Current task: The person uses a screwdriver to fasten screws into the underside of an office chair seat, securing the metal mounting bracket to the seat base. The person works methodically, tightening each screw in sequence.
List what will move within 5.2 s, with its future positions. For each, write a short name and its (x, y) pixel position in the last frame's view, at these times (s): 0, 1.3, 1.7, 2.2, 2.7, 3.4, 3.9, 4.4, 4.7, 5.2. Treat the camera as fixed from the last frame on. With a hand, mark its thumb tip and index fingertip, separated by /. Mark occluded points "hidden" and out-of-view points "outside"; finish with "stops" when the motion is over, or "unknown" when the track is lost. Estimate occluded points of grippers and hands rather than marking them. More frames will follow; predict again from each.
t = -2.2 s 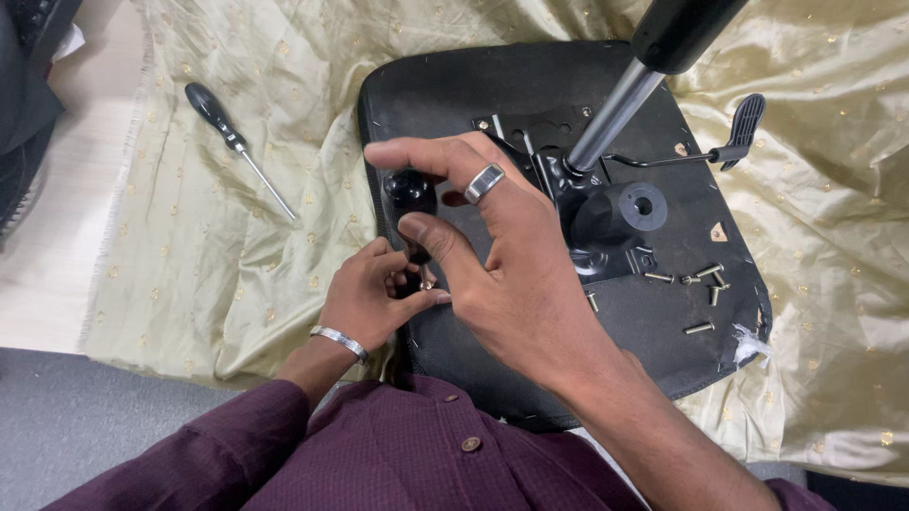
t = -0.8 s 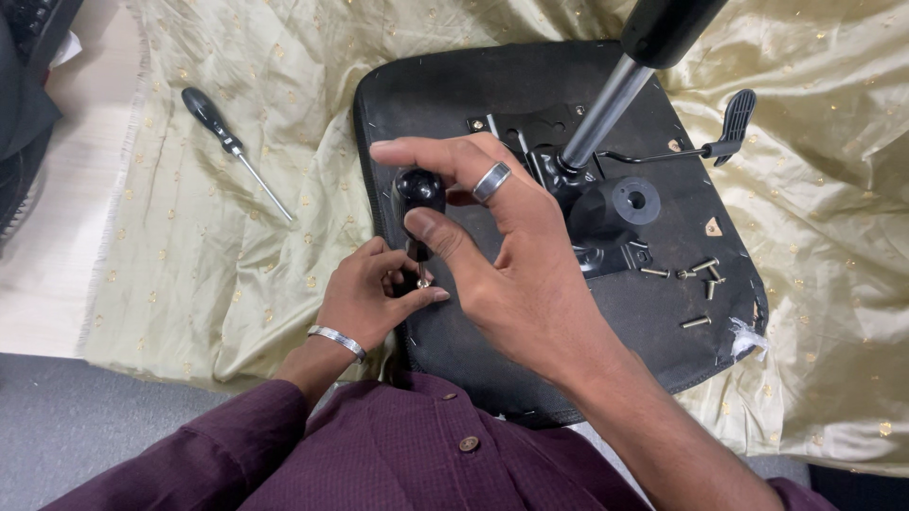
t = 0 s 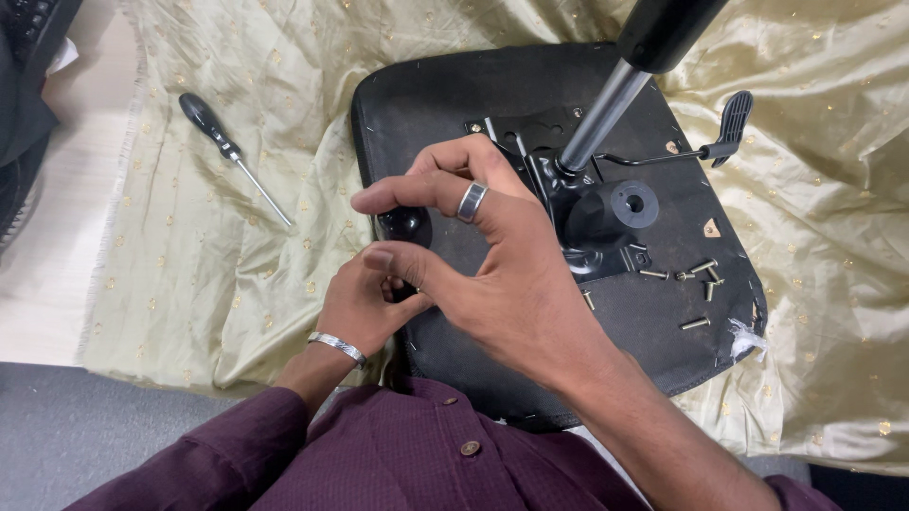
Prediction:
black-handled screwdriver: (406, 230) (419, 208) (408, 219) (414, 223) (411, 221) (410, 220) (404, 214) (416, 209) (418, 210) (398, 223)
right hand: (375, 256)/(361, 201) (412, 224)/(381, 151) (391, 241)/(373, 184) (389, 244)/(366, 183) (388, 239)/(361, 180) (394, 228)/(375, 191) (391, 234)/(372, 175) (420, 225)/(392, 167) (396, 229)/(383, 172) (371, 255)/(359, 192)

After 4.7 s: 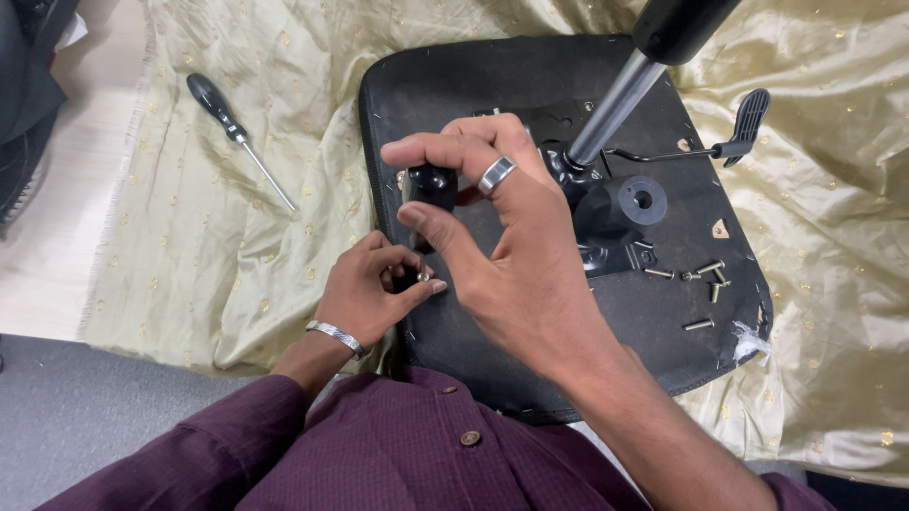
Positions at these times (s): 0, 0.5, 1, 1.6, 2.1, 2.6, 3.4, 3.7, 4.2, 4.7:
black-handled screwdriver: (430, 196) (410, 208) (419, 196) (409, 217) (476, 176) (537, 168) (468, 126) (466, 118) (442, 104) (436, 100)
silver screw: (423, 275) (422, 276) (421, 280) (407, 276) (426, 282) (483, 295) (548, 258) stops
left hand: (438, 291)/(416, 273) (437, 289)/(407, 266) (436, 295)/(414, 277) (432, 288)/(412, 276) (427, 284)/(419, 271) (483, 296)/(480, 287) (433, 232)/(405, 184) (434, 216)/(404, 174) (424, 210)/(406, 174) (418, 192)/(407, 166)
right hand: (408, 214)/(396, 155) (382, 240)/(372, 175) (422, 212)/(396, 157) (416, 231)/(376, 180) (485, 181)/(468, 128) (549, 167)/(549, 109) (485, 121)/(484, 73) (474, 102)/(483, 57) (436, 93)/(438, 40) (442, 98)/(427, 57)

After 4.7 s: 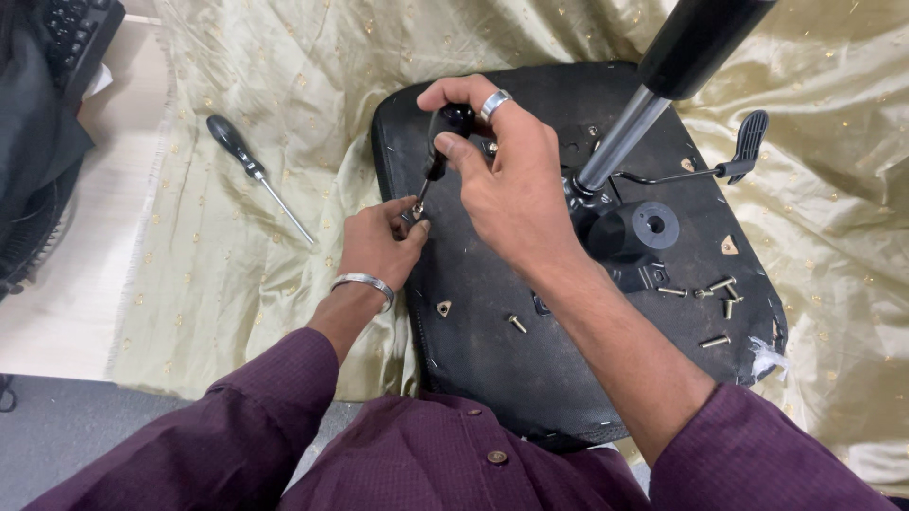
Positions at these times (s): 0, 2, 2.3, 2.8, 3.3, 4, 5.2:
black-handled screwdriver: (442, 148) (489, 120) (521, 109) (507, 133) (495, 139) (497, 135) (503, 123)
silver screw: (418, 210) (448, 166) (448, 166) (458, 173) (459, 180) (468, 172) (470, 172)
left hand: (426, 224)/(415, 198) outside (482, 202)/(472, 159) (475, 236)/(472, 197) (472, 240)/(471, 213) stops
right hand: (447, 146)/(433, 109) (497, 103)/(497, 50) (542, 98)/(535, 43) (504, 113)/(508, 77) (496, 140)/(492, 88) (482, 127)/(491, 87) (502, 115)/(503, 73)

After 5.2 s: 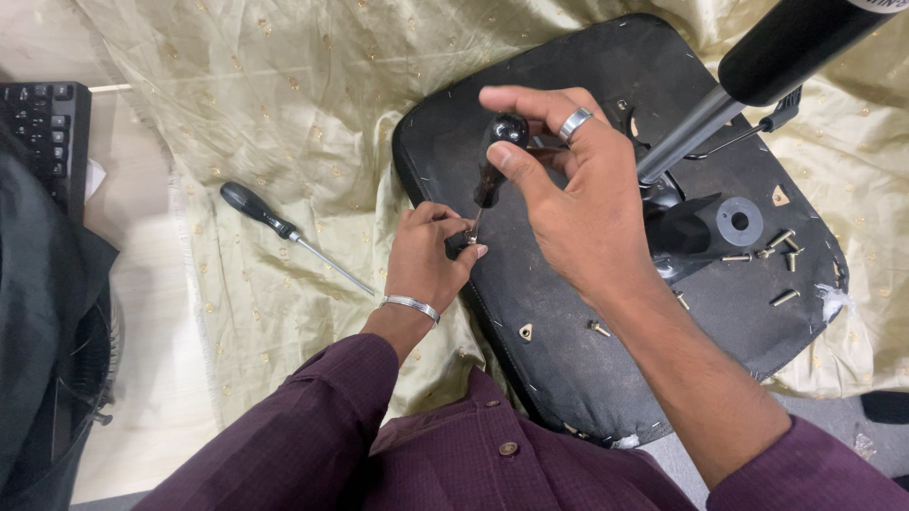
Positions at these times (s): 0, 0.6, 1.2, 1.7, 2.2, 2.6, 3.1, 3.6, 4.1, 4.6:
black-handled screwdriver: (496, 163) (488, 166) (492, 173) (488, 166) (492, 162) (490, 164) (493, 164) (479, 172) (487, 168) (463, 187)
silver screw: (472, 238) (471, 237) (471, 236) (473, 237) (475, 233) (476, 236) (478, 233) (484, 225) (489, 221) hidden
left hand: (482, 255)/(472, 228) (481, 253)/(469, 227) (481, 253)/(470, 230) (480, 253)/(471, 228) (479, 252)/(469, 231) (475, 245)/(471, 230) (478, 242)/(471, 232) (483, 239)/(471, 232) (486, 237)/(474, 230) (476, 243)/(455, 236)
right hand: (493, 153)/(481, 100) (504, 156)/(484, 112) (483, 150)/(479, 111) (503, 145)/(482, 99) (502, 150)/(479, 85) (504, 149)/(477, 104) (505, 149)/(482, 104) (482, 172)/(452, 130) (487, 165)/(462, 125) (462, 196)/(430, 159)

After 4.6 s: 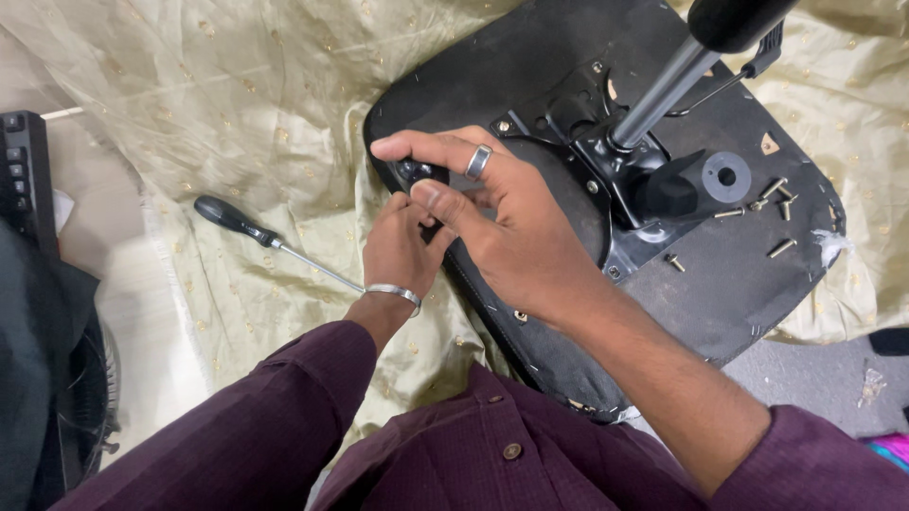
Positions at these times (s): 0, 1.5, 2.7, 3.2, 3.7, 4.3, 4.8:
black-handled screwdriver: (422, 182) (446, 160) (477, 167) (468, 171) (476, 163) (465, 155) (444, 175)
right hand: (422, 192)/(383, 156) (430, 176)/(422, 111) (447, 182)/(453, 123) (465, 168)/(457, 111) (476, 145)/(472, 103) (459, 136)/(459, 89) (426, 177)/(417, 138)

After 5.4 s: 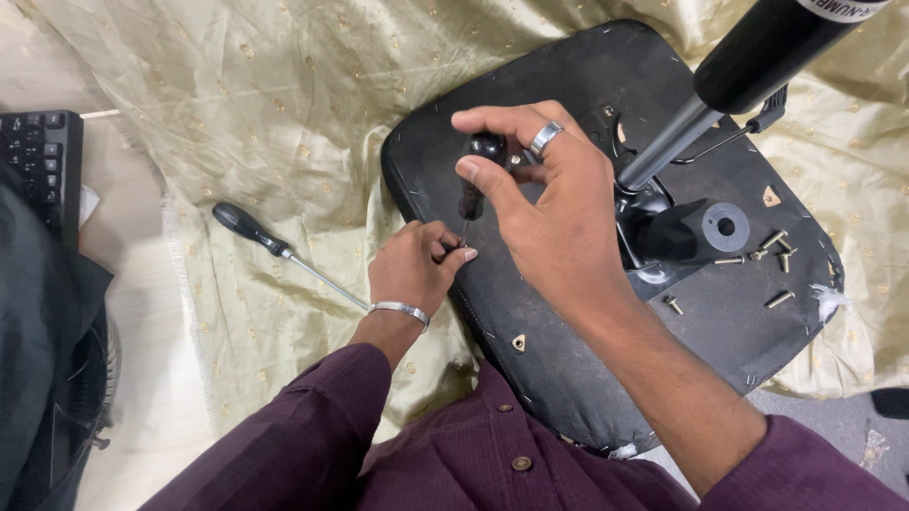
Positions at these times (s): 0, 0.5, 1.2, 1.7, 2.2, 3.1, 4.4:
right hand: (463, 160)/(454, 120) (467, 163)/(455, 116) (461, 168)/(450, 124) (471, 152)/(463, 117) (474, 157)/(459, 108) (474, 163)/(456, 110) (446, 158)/(428, 128)

